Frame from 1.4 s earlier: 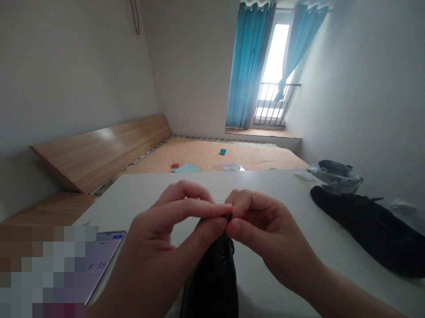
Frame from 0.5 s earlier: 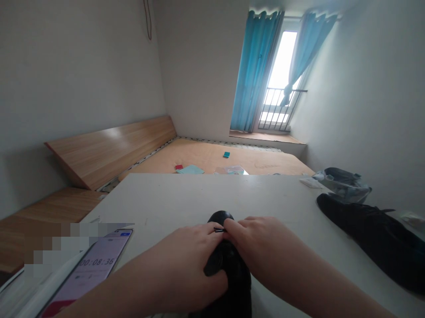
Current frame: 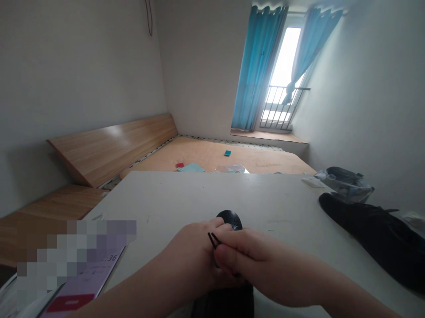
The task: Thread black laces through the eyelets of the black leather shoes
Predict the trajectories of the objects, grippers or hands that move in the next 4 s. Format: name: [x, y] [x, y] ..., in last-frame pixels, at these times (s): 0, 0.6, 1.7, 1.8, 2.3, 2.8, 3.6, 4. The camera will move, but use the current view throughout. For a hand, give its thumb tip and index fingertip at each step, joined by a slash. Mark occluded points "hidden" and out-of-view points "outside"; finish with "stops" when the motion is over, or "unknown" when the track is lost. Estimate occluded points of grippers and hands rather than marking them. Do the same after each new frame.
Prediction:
black leather shoe: [226, 290] [245, 274] [247, 268] [247, 269] [237, 270] stops
black shoelace: [216, 246] [238, 222] [243, 206] [243, 206] [232, 228] [231, 215] [237, 209] [241, 230]
left hand: [237, 280]/[233, 252] [245, 254]/[240, 247] [238, 223]/[228, 250] [238, 218]/[231, 253] [223, 201]/[232, 212] [239, 217]/[241, 251] [241, 229]/[237, 242] [215, 240]/[199, 273]
right hand: [213, 251]/[226, 275] [225, 204]/[236, 227] [259, 169]/[252, 183] [258, 170]/[250, 182] [250, 244]/[240, 256] [234, 238]/[244, 240] [238, 198]/[238, 210] [250, 207]/[260, 220]

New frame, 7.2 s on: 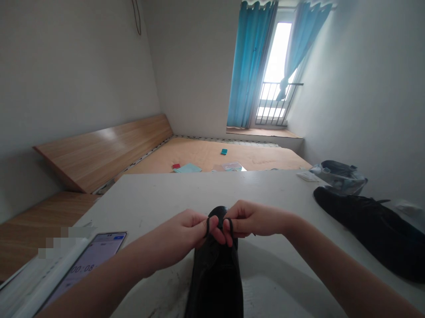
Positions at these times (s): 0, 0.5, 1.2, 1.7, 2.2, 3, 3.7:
black leather shoe: [218, 269] [218, 269] [218, 269] [218, 269] [218, 269] [218, 269] [226, 274]
black shoelace: [220, 230] [224, 232] [229, 230] [222, 231] [224, 231] [225, 232] [223, 239]
left hand: [225, 218]/[226, 247] [216, 234]/[213, 250] [221, 231]/[223, 234] [218, 237]/[216, 239] [218, 232]/[215, 246] [201, 240]/[191, 254] [216, 242]/[214, 254]
right hand: [220, 228]/[230, 248] [225, 227]/[231, 240] [225, 245]/[243, 244] [228, 238]/[236, 240] [239, 232]/[240, 237] [257, 230]/[254, 235] [233, 250]/[225, 249]

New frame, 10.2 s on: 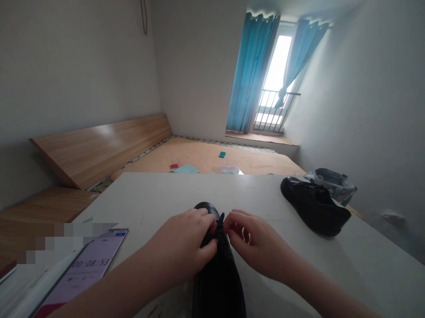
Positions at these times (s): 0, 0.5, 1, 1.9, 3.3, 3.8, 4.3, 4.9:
black leather shoe: [218, 267] [215, 258] [217, 260] [215, 261] [222, 260] [224, 258] stops
black shoelace: [221, 227] [216, 225] [219, 226] [206, 201] [225, 232] [228, 223] [243, 236] [262, 253]
left hand: [213, 241]/[211, 241] [203, 216]/[208, 224] [212, 238]/[212, 235] [209, 184]/[209, 196] [210, 243]/[214, 247] [215, 215]/[215, 220] [209, 233]/[214, 239] [226, 218]/[214, 237]
right hand: [234, 232]/[226, 237] [226, 246]/[222, 235] [227, 255]/[223, 237] [226, 253]/[221, 234] [236, 246]/[226, 238] [233, 226]/[231, 238] [264, 211]/[263, 234] [253, 198]/[238, 222]

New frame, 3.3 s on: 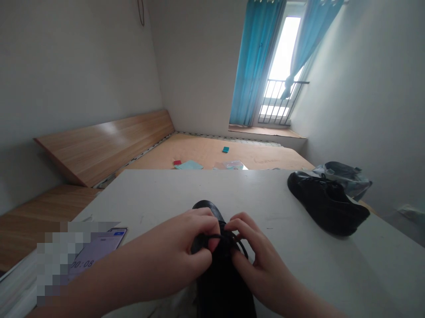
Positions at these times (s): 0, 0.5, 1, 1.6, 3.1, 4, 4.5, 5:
black leather shoe: [222, 268] [224, 267] [225, 266] [226, 268] [221, 259] [221, 259] [226, 263] [223, 263]
black shoelace: [224, 238] [227, 229] [246, 246] [269, 265] [234, 219] [220, 228] [220, 231] [223, 204]
left hand: [207, 252]/[211, 257] [211, 220]/[211, 225] [207, 239]/[212, 244] [225, 222]/[212, 243] outside unknown
right hand: [238, 252]/[226, 244] [233, 231]/[232, 244] [271, 216]/[270, 243] [258, 198]/[240, 226] [236, 194]/[243, 199] [226, 228]/[226, 226] [220, 222]/[220, 224] [227, 230]/[222, 230]

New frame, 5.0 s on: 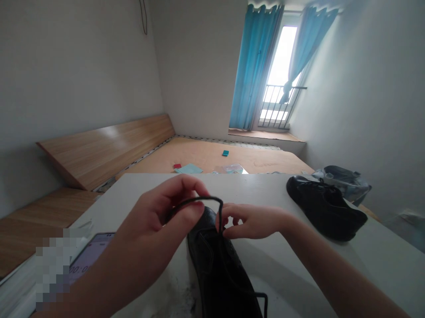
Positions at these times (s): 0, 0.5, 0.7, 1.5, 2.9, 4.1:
black shoelace: [219, 209] [211, 213] [210, 212] [222, 224] [174, 254] [217, 221]
left hand: [203, 200]/[203, 204] [204, 196]/[214, 203] [205, 202]/[216, 213] [214, 212]/[218, 227] [62, 175]/[143, 271] [197, 219]/[198, 223]
right hand: [224, 235]/[219, 235] [211, 222]/[226, 232] [216, 209]/[218, 225] [221, 198]/[229, 202] [218, 226]/[214, 227] [236, 206]/[235, 208]

